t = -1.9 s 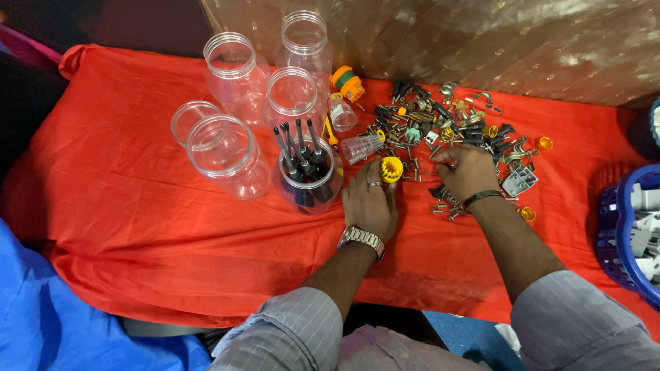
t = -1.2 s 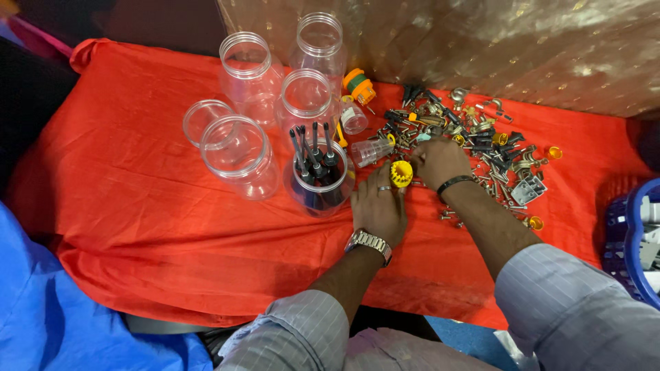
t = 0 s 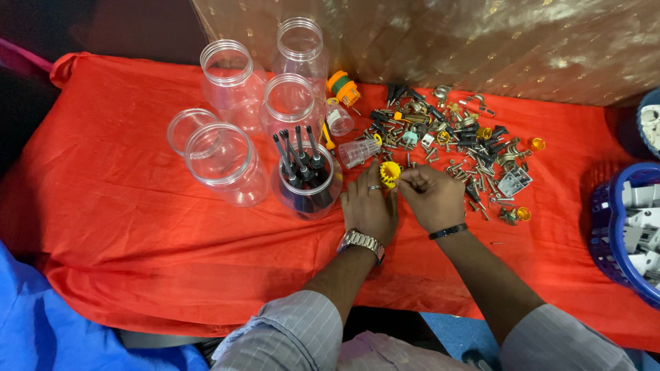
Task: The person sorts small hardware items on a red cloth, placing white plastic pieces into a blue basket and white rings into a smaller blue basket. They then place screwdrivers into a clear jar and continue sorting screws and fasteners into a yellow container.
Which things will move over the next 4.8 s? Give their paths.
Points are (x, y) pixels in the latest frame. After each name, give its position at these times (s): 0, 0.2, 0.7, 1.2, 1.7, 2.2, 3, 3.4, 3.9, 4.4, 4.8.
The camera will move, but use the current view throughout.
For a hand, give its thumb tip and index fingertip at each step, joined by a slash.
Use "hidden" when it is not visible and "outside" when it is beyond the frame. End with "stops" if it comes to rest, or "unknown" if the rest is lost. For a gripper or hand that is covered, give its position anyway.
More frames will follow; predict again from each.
pale blue plastic piece: (409, 139) (409, 139) (409, 139) (409, 139) (409, 139) (409, 139) (409, 139) (409, 139) (411, 164) (415, 159) (415, 159)
small metal screwdriver bit: (357, 111) (357, 111) (357, 111) (357, 111) (365, 103) (409, 154) (398, 173) hidden hidden hidden hidden
right hand: (400, 181)/(404, 176) (396, 183)/(399, 176) (404, 137)/(397, 126) (363, 106)/(365, 105) (370, 105)/(374, 105) (418, 166)/(417, 158) (402, 175)/(404, 168) (418, 138)/(433, 109) (420, 171)/(422, 153) (417, 126)/(407, 105) (423, 119)/(423, 113)

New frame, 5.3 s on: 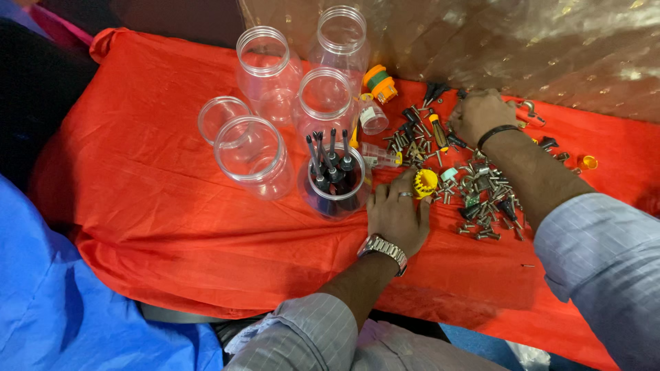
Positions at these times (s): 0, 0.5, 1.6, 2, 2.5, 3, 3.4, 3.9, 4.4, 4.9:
small yellow and black screwdriver: (438, 132) (438, 132) (438, 132) (438, 132) (441, 124) hidden hidden hidden hidden (450, 146)
small metal screwdriver bit: hidden (459, 125) (441, 185) (438, 188) hidden hidden hidden hidden hidden hidden
right hand: (456, 122)/(456, 124) (465, 128)/(468, 126) (445, 187)/(446, 179) (443, 192)/(446, 185) (433, 126)/(429, 114) (439, 119)/(434, 111) (437, 125)/(436, 125) (440, 129)/(442, 130) (442, 137)/(446, 133) (472, 165)/(475, 158)

